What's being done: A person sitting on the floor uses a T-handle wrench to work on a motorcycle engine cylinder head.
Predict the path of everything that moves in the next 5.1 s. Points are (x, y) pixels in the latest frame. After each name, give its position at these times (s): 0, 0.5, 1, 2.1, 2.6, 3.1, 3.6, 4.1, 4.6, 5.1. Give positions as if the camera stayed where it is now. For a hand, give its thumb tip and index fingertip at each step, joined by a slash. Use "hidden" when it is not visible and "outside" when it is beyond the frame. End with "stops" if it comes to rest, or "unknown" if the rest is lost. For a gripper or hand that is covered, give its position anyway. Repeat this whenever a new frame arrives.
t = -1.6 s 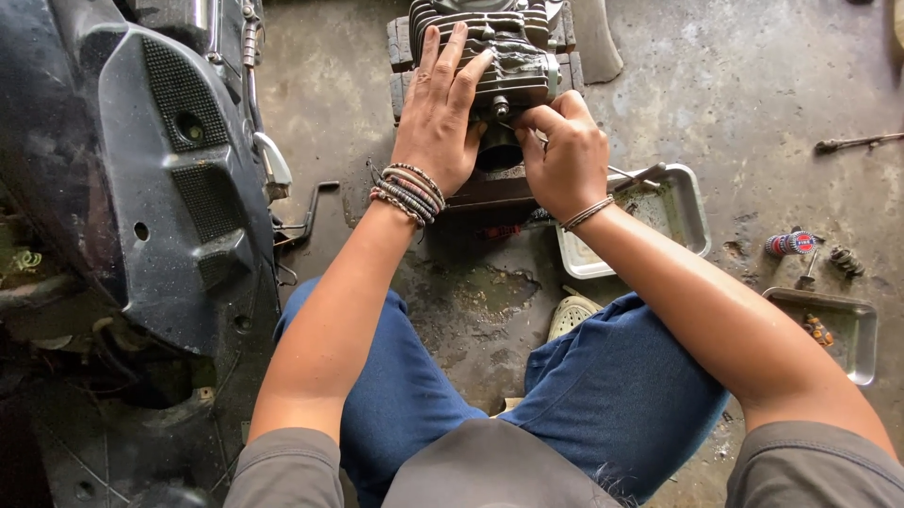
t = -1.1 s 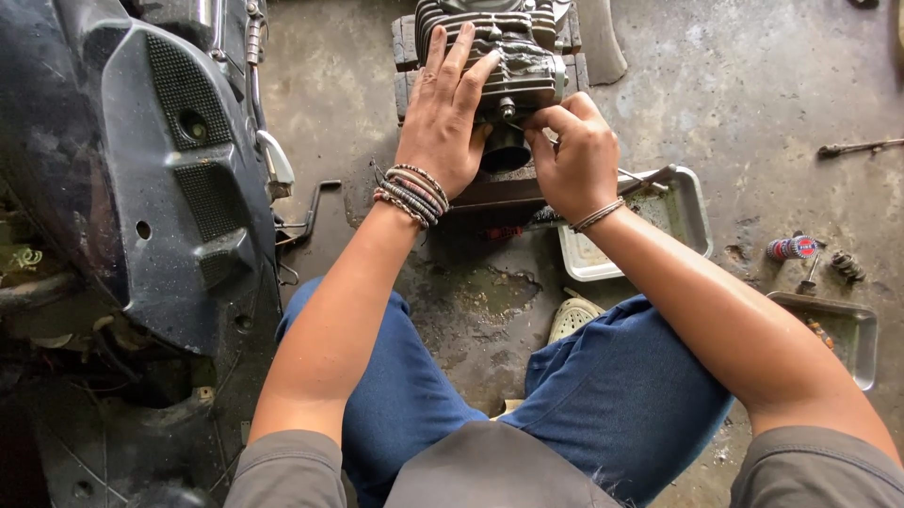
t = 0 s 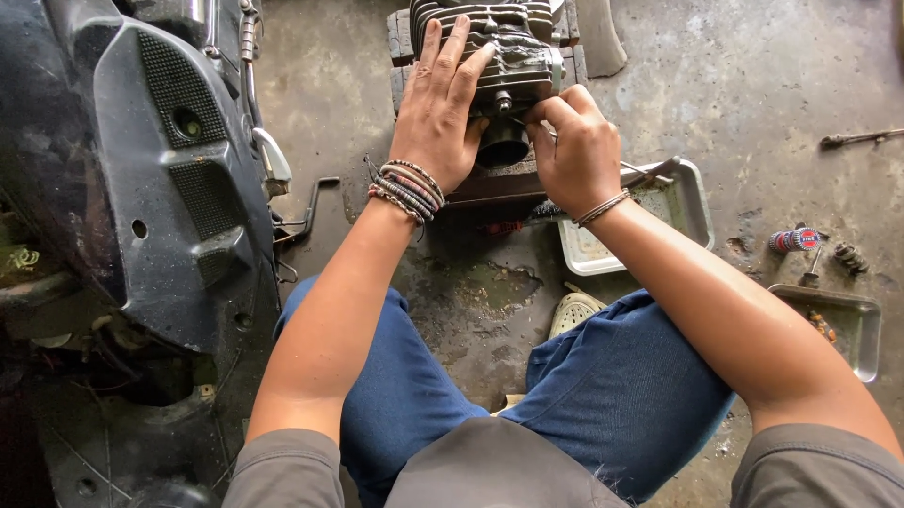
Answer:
long thin metal scraper tool: (523, 123) (526, 125) (527, 122) (544, 126) (525, 144) (539, 116) (532, 121) (524, 118) (531, 117) (524, 123)
left hand: (469, 118)/(492, 49) (469, 120)/(490, 49) (468, 120)/(489, 50) (484, 122)/(498, 62) (520, 142)/(515, 147) (413, 112)/(409, 115) (474, 124)/(458, 37) (471, 121)/(468, 35) stops
right hand: (537, 130)/(534, 124) (540, 129)/(537, 123) (542, 128)/(538, 121) (554, 134)/(550, 123) (540, 155)/(534, 143) (555, 123)/(551, 115) (547, 125)/(549, 123) (538, 121)/(543, 120) (543, 123)/(549, 118) (537, 128)/(545, 122)

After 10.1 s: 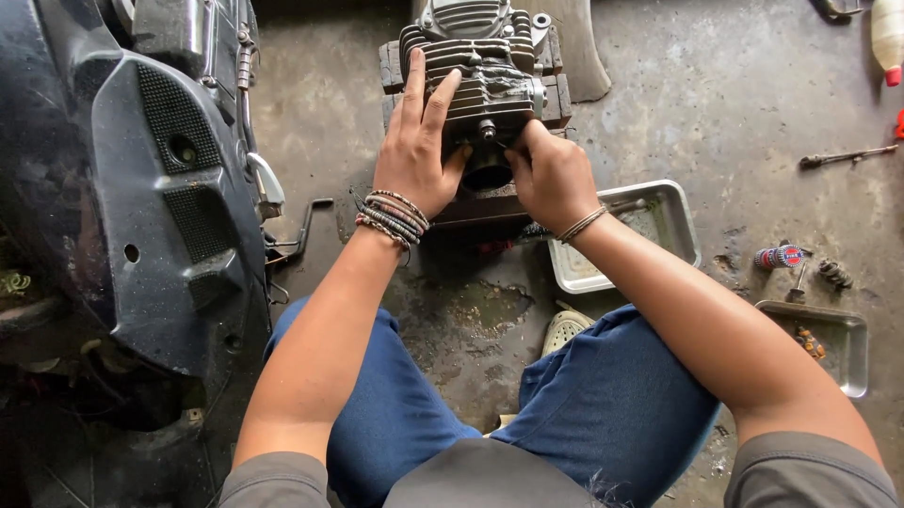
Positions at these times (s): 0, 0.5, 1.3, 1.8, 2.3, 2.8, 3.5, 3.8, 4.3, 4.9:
long thin metal scraper tool: (506, 148) (508, 145) (510, 150) (507, 151) (502, 149) (504, 149) (507, 148) (508, 147) (505, 147) (524, 152)
right hand: (518, 157)/(523, 147) (517, 158)/(521, 144) (519, 160)/(521, 150) (519, 161)/(522, 156) (517, 155)/(523, 152) (519, 153)/(525, 152) (521, 153)/(525, 151) (522, 154)/(529, 153) (521, 148)/(528, 151) (539, 156)/(532, 155)

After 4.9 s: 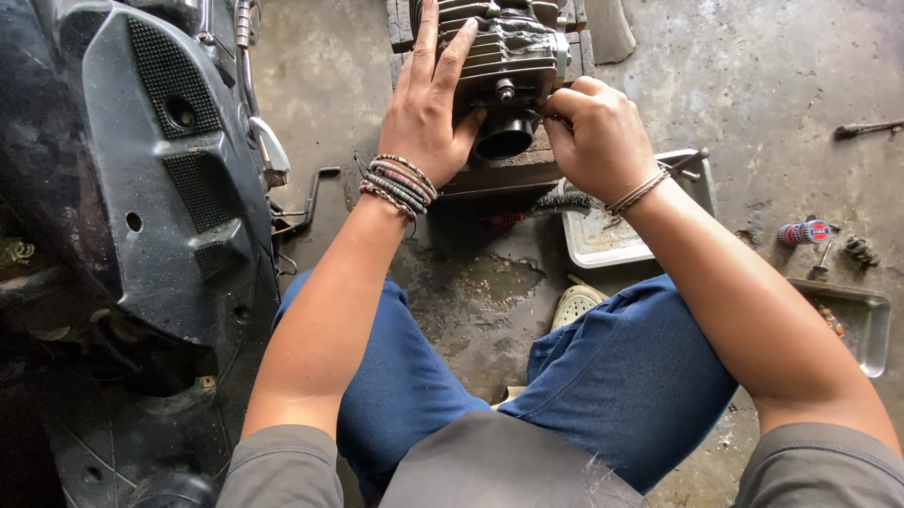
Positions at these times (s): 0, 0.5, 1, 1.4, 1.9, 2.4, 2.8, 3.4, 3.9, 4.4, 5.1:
long thin metal scraper tool: (540, 114) (532, 107) (526, 108) (528, 110) (527, 103) (522, 105) stops
left hand: (469, 112)/(475, 26) (470, 111)/(477, 20) (467, 111)/(475, 22) (472, 112)/(477, 22) (471, 107)/(476, 19) (471, 108)/(478, 19) (460, 108)/(482, 17) (454, 110)/(487, 25) (447, 106)/(484, 22) stops
right hand: (555, 120)/(548, 118) (545, 112)/(543, 109) (544, 114)/(540, 111) (544, 115)/(541, 113) (544, 109)/(539, 107) (539, 109)/(536, 106) stops

